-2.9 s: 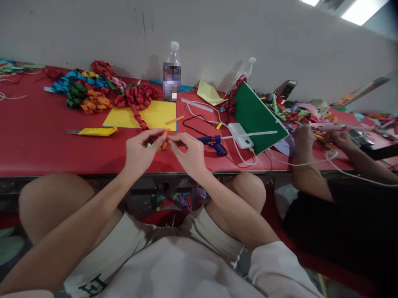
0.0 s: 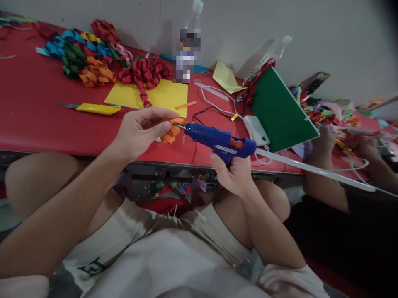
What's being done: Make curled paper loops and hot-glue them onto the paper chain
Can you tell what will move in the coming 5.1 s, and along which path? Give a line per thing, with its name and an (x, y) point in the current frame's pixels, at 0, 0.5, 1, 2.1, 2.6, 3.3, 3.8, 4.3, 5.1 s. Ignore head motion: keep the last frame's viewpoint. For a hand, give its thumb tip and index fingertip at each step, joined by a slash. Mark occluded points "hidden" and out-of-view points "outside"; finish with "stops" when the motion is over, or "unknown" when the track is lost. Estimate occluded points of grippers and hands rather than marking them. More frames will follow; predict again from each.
blue hot glue gun: (220, 142) (221, 142) (221, 143) (221, 142) (234, 132) stops
orange and green paper chain: (170, 134) (170, 135) (170, 135) (170, 136) (157, 127) (163, 125) (166, 120) (177, 125) (179, 129)
left hand: (174, 125)/(175, 116) (175, 125)/(176, 116) (175, 126)/(175, 116) (177, 125)/(177, 117) (156, 101)/(153, 93) (163, 108)/(161, 103) (165, 110)/(161, 109) (175, 121)/(176, 115) (182, 133)/(175, 122)
right hand: (211, 154)/(213, 158) (211, 154)/(214, 159) (210, 155)/(215, 160) (211, 155)/(212, 158) (229, 141)/(226, 138) (208, 142)/(212, 136) (167, 118)/(170, 118) (181, 119)/(178, 118) (180, 128)/(180, 120)

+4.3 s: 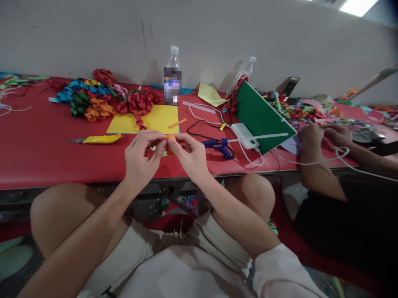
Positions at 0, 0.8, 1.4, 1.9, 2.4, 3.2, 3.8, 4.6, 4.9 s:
orange and green paper chain: (168, 146) (170, 149) (169, 144) (169, 148) (169, 150) (169, 154) (169, 157) (172, 155) (173, 154)
left hand: (166, 143)/(166, 138) (172, 151)/(167, 143) (173, 147)/(168, 145) (170, 145)/(167, 148) (172, 145)/(168, 147) (177, 154)/(180, 144) (177, 156)/(179, 143) stops
right hand: (170, 141)/(169, 139) (170, 148)/(170, 141) (172, 146)/(174, 144) (173, 146)/(174, 146) (174, 146)/(176, 148) (170, 150)/(178, 156) (169, 153)/(177, 158) stops

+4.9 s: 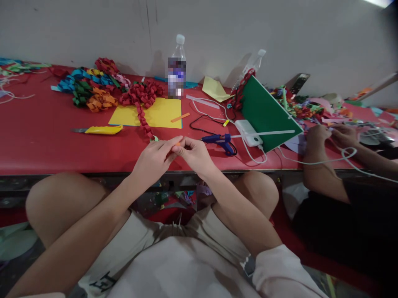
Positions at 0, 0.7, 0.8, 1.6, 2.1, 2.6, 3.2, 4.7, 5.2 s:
orange and green paper chain: (175, 147) (175, 148) (175, 147) (179, 141) (145, 107) (155, 136) hidden (145, 129) (145, 129)
orange paper strip: (180, 118) (180, 118) (180, 118) (180, 118) (180, 118) (169, 103) (178, 140) (178, 128) (179, 142)
left hand: (178, 152)/(182, 138) (177, 150)/(181, 138) (176, 150)/(180, 138) (175, 144)/(180, 123) (142, 108)/(147, 103) (157, 137)/(161, 115) (184, 136)/(186, 146) (179, 121)/(181, 131) (190, 144)/(178, 151)
right hand: (170, 146)/(178, 152) (171, 146)/(180, 152) (170, 146)/(177, 151) (181, 136)/(188, 145) (175, 102)/(174, 104) (168, 97)/(164, 89) (184, 125)/(184, 132) (181, 133)/(180, 135) (189, 137)/(180, 138)

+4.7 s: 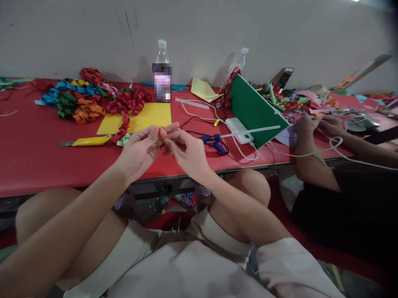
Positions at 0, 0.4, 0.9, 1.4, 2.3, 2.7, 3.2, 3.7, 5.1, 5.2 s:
orange and green paper chain: (124, 139) (124, 139) (124, 139) (124, 139) (124, 139) (124, 139) (124, 139) hidden (154, 144) (153, 145)
orange paper strip: (163, 134) (166, 148) (166, 141) (155, 128) (167, 139) (174, 145) (165, 134) (178, 147) (168, 137) (168, 137)
left hand: (162, 128)/(165, 138) (175, 150)/(164, 158) (170, 143)/(167, 143) (150, 127)/(148, 129) (161, 146)/(159, 151) (170, 152)/(169, 161) (155, 134)/(155, 140) (157, 139)/(154, 140) (160, 131)/(161, 131) (159, 131)/(162, 130)
right hand: (166, 140)/(166, 142) (175, 143)/(166, 145) (170, 145)/(172, 144) (192, 151)/(204, 163) (203, 144)/(205, 142) (218, 149)/(221, 140) (173, 135)/(176, 137) (176, 143)/(188, 141) (174, 135)/(171, 132) (173, 136)/(169, 133)

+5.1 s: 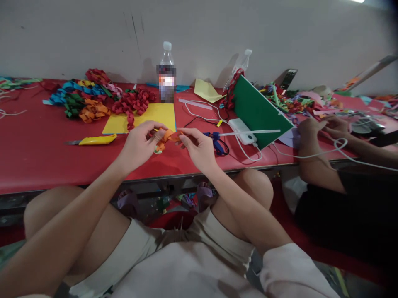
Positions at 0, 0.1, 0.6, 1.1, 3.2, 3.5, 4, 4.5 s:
orange and green paper chain: (162, 142) (161, 143) (167, 147) (168, 149) (160, 140) stops
orange paper strip: (173, 137) (173, 136) (171, 133) (172, 136) (157, 120) (157, 120) (159, 121) (159, 123)
left hand: (166, 130)/(167, 130) (165, 130)/(168, 129) (175, 137)/(171, 129) (178, 138)/(173, 131) (162, 124)/(159, 117) (162, 124)/(158, 117) (164, 125)/(160, 119) (165, 126)/(161, 120)
right hand: (180, 134)/(177, 131) (179, 135)/(175, 132) (176, 137)/(176, 136) (175, 139)/(178, 142) (206, 148)/(205, 143) (206, 147)/(205, 143) (206, 147)/(206, 145) (205, 144)/(206, 144)

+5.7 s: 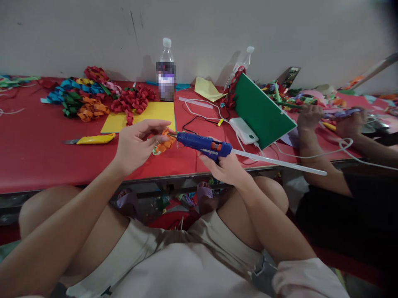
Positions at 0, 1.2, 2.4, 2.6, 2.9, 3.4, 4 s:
blue hot glue gun: (204, 146) (205, 145) (206, 145) (207, 145) (221, 141) (210, 143) (197, 145)
orange and green paper chain: (164, 145) (163, 146) (163, 146) (162, 146) (162, 144) (151, 139) (153, 140)
orange paper strip: (167, 132) (168, 133) (168, 132) (168, 132) (166, 128) (149, 117) (154, 122)
left hand: (171, 135)/(169, 124) (170, 136)/(169, 126) (171, 137)/(169, 126) (171, 136)/(169, 125) (167, 133)/(165, 122) (155, 120)/(147, 112) (156, 122)/(149, 116)
right hand: (200, 157)/(201, 156) (201, 157)/(202, 159) (202, 157)/(207, 163) (202, 157)/(203, 161) (211, 152)/(204, 148) unknown

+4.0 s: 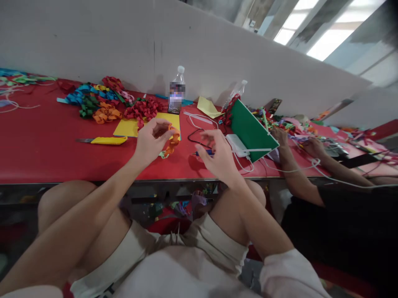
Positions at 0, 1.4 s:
orange and green paper chain: (171, 145) (183, 147)
orange paper strip: (173, 131) (189, 140)
left hand: (176, 131)/(170, 126) (184, 139)/(185, 136)
right hand: (197, 147)/(201, 138) (190, 142)/(190, 141)

